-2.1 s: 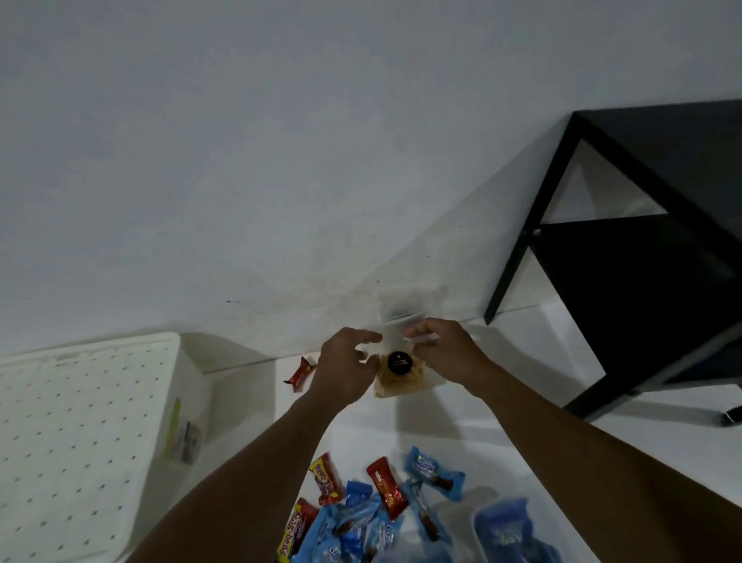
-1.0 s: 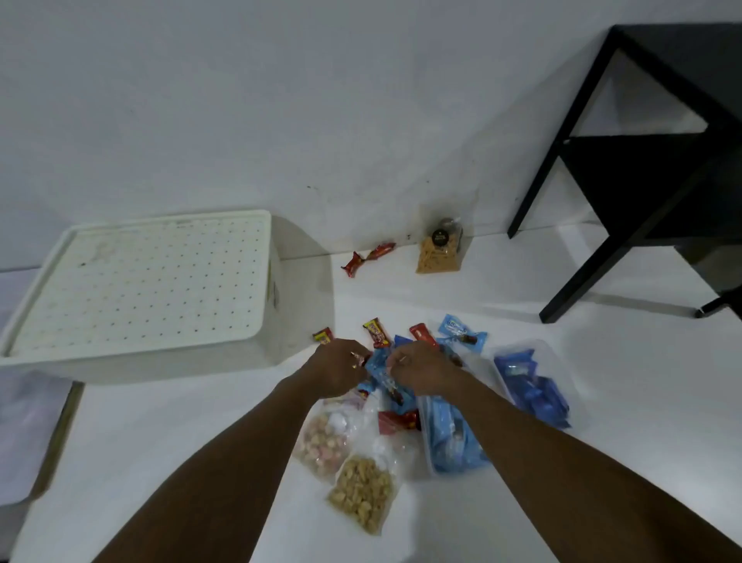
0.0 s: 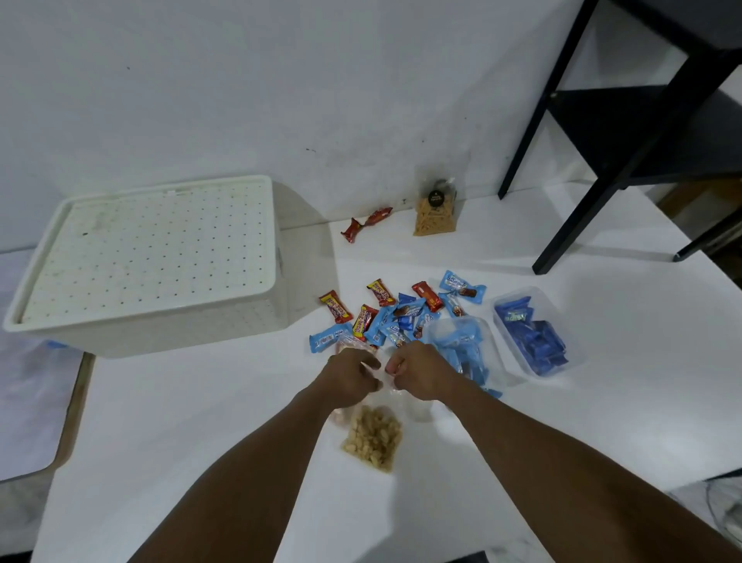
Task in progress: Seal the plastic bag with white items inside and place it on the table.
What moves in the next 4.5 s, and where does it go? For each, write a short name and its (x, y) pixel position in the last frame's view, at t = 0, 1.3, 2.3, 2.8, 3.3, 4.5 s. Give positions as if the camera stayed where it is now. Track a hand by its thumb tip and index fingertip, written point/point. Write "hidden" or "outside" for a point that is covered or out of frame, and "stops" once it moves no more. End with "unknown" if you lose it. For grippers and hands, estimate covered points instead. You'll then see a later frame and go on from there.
clear bag of yellow snacks: (374, 426) (361, 261) (376, 231) (374, 232) (373, 242) (385, 249)
left hand: (381, 385)/(378, 367) (359, 216)/(351, 221) (339, 171)/(338, 178) (346, 159)/(343, 172) (356, 166)/(359, 185) (406, 195)/(398, 206)
right hand: (397, 385)/(390, 375) (384, 220)/(395, 223) (403, 170)/(409, 179) (380, 157)/(389, 176) (375, 175)/(384, 188) (407, 182)/(399, 186)

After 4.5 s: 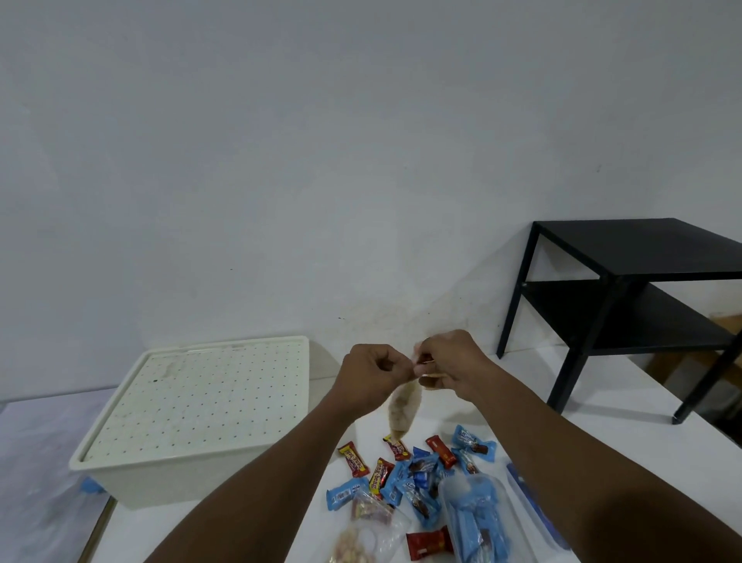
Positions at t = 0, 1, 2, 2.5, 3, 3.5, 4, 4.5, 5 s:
clear bag of yellow snacks: (405, 404) (403, 409) (410, 402) (405, 395) (400, 399) (426, 377) (430, 385) (449, 396) (443, 366)
left hand: (419, 364)/(413, 372) (399, 346)/(394, 366) (397, 361)/(401, 374) (395, 356)/(396, 367) (402, 355)/(405, 368) (420, 397)/(420, 387) (413, 383)/(418, 366) (432, 394)/(433, 380) (433, 370)/(430, 360)
right hand: (419, 353)/(413, 356) (414, 356)/(413, 358) (413, 354)/(413, 330) (416, 354)/(416, 327) (408, 364)/(404, 335) (445, 344)/(450, 325) (451, 354)/(459, 349) (461, 386)/(456, 377) (454, 368)/(448, 359)

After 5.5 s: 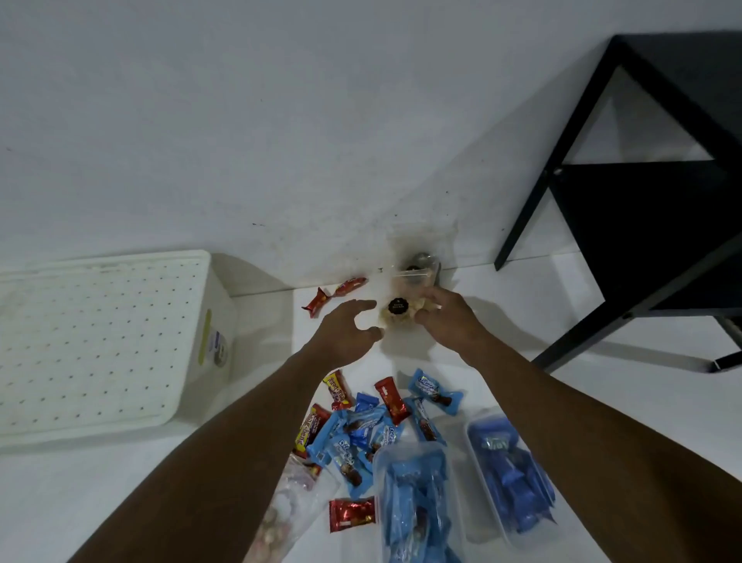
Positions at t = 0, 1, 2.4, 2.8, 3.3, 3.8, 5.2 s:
clear bag of yellow snacks: (401, 306) (414, 291) stops
clear bag of white and pink snacks: (286, 514) (275, 526) (286, 398) (285, 401) (265, 399) (242, 419) (267, 418)
left hand: (381, 327)/(374, 300) outside/(248, 525) (226, 351)/(222, 359) (215, 348)/(226, 358) (191, 345)/(204, 354) (188, 363)/(199, 370) (186, 357)/(174, 390)
right hand: (414, 311)/(414, 288) (304, 518)/(327, 484) (287, 357)/(297, 372) (273, 352)/(277, 377) (226, 363)/(252, 384) (208, 368)/(228, 374) (278, 345)/(293, 363)

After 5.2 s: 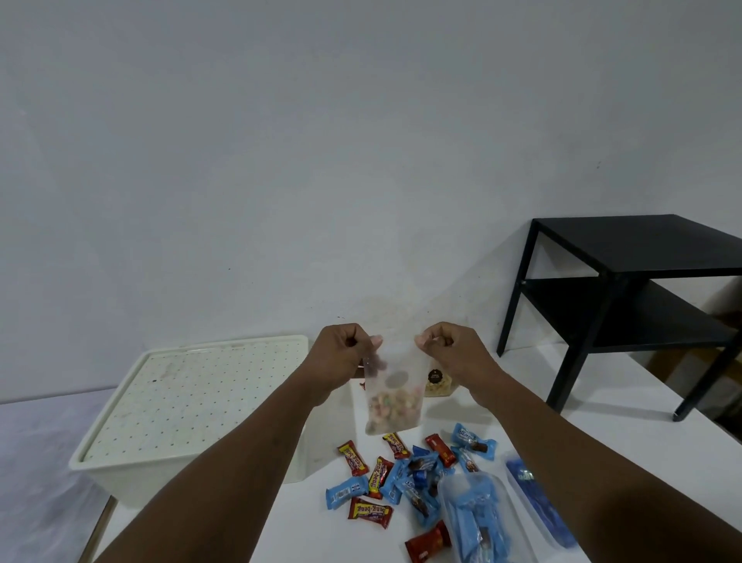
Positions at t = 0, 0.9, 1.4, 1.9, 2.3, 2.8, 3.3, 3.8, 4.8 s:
clear bag of white and pink snacks: (394, 397) (396, 399) (398, 391) (396, 390) (415, 396) (422, 385) (429, 388) stops
left hand: (379, 338)/(370, 357) (419, 370)/(409, 375) (402, 366)/(399, 377) (389, 377)/(395, 358) (415, 386)/(405, 365) (418, 370)/(411, 369) (421, 374)/(410, 370) (420, 382)/(412, 377) (235, 453)/(217, 438)
right hand: (417, 335)/(422, 346) (417, 349)/(416, 358) (401, 346)/(404, 356) (405, 352)/(414, 362) (423, 356)/(430, 361) (448, 356)/(456, 352) (447, 378)/(441, 372) (453, 370)/(449, 364) (295, 422)/(300, 404)

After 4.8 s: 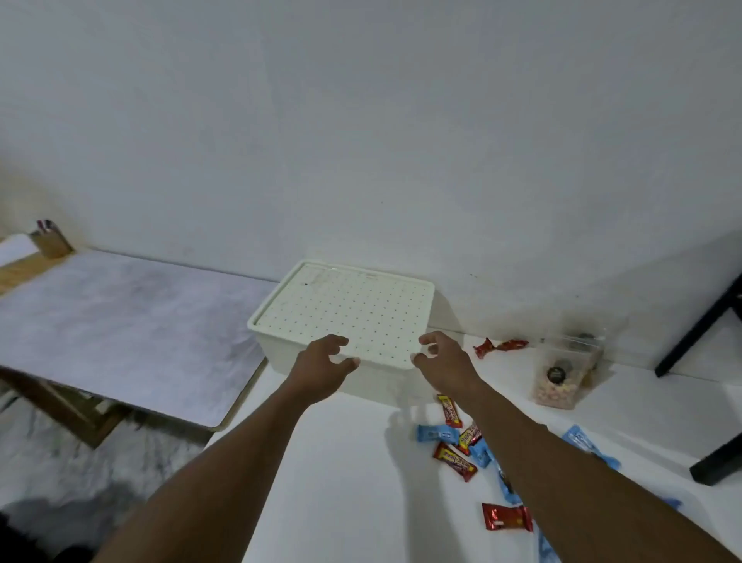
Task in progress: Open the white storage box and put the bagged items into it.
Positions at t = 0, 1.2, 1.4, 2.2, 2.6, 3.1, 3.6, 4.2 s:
white perforated box lid: (348, 311) (355, 316) (353, 314) (333, 341) (314, 454) (303, 523) (314, 483) (314, 483)
left hand: (360, 359)/(347, 342) (310, 330)/(288, 303) (308, 328)/(281, 302) (270, 383)/(235, 339) (243, 534)/(201, 470) outside/(204, 525) (279, 512)/(278, 475) (489, 424)/(492, 399)
right hand: (412, 353)/(419, 340) (379, 329)/(406, 318) (383, 329)/(408, 319) (377, 372)/(403, 351) (370, 495)/(396, 463) (353, 561)/(382, 527) (381, 513)/(404, 495) (587, 422)/(586, 415)

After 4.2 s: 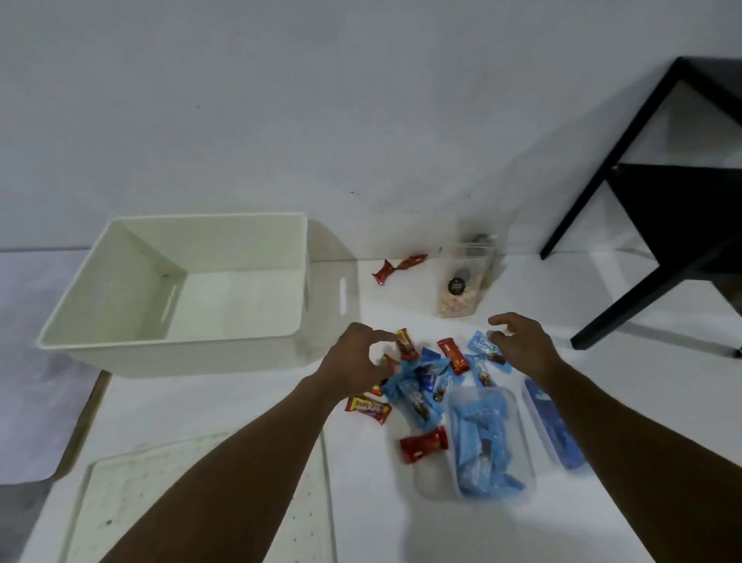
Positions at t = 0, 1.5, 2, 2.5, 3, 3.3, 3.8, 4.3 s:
clear bag of yellow snacks: hidden (452, 270) (352, 220) (257, 252) (275, 256) (270, 256) (283, 251) (297, 246)
clear bag of white and pink snacks: (459, 288) (402, 283) (285, 250) (215, 269) (243, 266) stops
left hand: (394, 370)/(394, 339) (400, 296)/(406, 272) (278, 264)/(282, 235) (196, 278)/(204, 255) (230, 280)/(235, 257) (231, 287)/(230, 257) (304, 233)/(311, 225) (456, 281)/(456, 256)
right hand: (489, 335)/(488, 327) (479, 265)/(467, 256) (392, 210)/(359, 193) (272, 232)/(255, 228) (270, 246)/(282, 248) (268, 243)/(284, 232) (378, 232)/(378, 225) (519, 268)/(509, 259)

